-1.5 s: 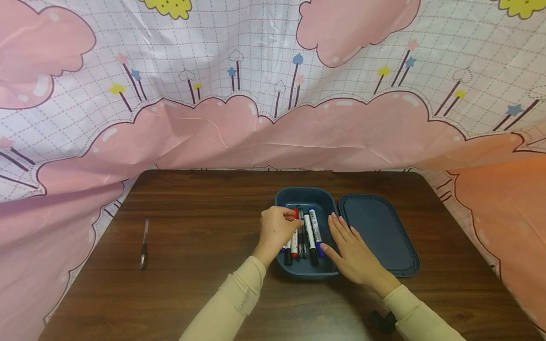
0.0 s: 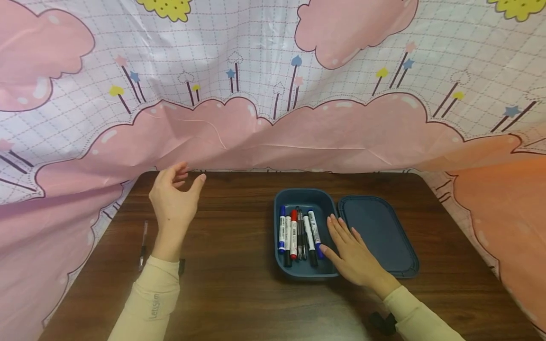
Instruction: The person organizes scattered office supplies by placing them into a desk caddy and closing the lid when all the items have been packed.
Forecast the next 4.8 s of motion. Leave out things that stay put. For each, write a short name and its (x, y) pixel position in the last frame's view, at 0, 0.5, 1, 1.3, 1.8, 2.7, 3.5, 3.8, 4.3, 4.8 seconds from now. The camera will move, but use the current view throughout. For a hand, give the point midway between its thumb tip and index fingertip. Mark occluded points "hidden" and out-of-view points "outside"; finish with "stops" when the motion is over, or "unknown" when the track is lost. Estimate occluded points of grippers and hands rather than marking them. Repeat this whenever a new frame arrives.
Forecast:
clear pen with black grip: (143, 246) (143, 246) (143, 246) (143, 246) (144, 246) (144, 245) (166, 210) (199, 199) (252, 194) (281, 209)
left hand: (200, 170) (143, 182) (133, 220) (143, 235) (150, 243) (152, 249) (171, 212) (203, 200) (256, 196) (285, 210)

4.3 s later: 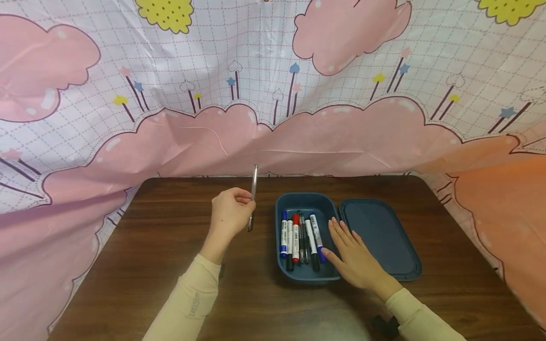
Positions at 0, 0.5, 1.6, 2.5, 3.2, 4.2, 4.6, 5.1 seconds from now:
clear pen with black grip: (253, 198) (281, 213) (301, 236) (301, 238) stops
left hand: (256, 200) (285, 213) (302, 237) (301, 237) (301, 236) (305, 231) (306, 229) (302, 213)

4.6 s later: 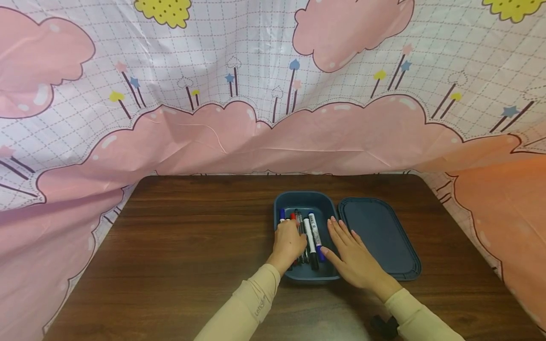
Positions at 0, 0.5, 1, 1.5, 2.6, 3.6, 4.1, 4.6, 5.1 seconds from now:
left hand: (305, 228) (302, 212) (297, 208) unknown

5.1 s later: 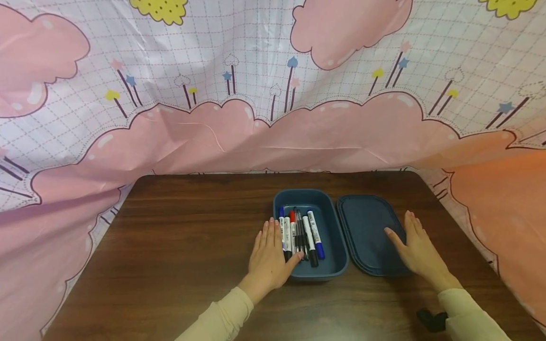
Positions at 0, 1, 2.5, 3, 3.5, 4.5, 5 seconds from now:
blue plastic lid: (375, 235) (375, 235) (374, 233) (374, 226) (377, 216) (360, 208) (356, 210)
right hand: (399, 219) (400, 238) (392, 233) (392, 225) (394, 216) (372, 219) (353, 220)

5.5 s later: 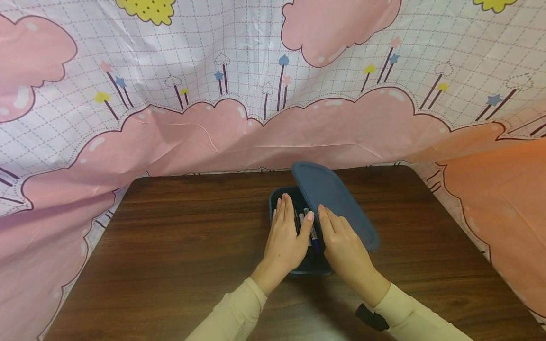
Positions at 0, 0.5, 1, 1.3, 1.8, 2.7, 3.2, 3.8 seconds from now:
blue plastic lid: (335, 207) (327, 207) (317, 207) (312, 208) (309, 214) (305, 226) stops
left hand: (303, 204) (308, 208) (294, 202) (285, 200) (282, 208) (279, 222) (276, 224) (278, 217)
right hand: (329, 220) (316, 221) (313, 217) (344, 202) (343, 212) (337, 223) (336, 224) (336, 216)

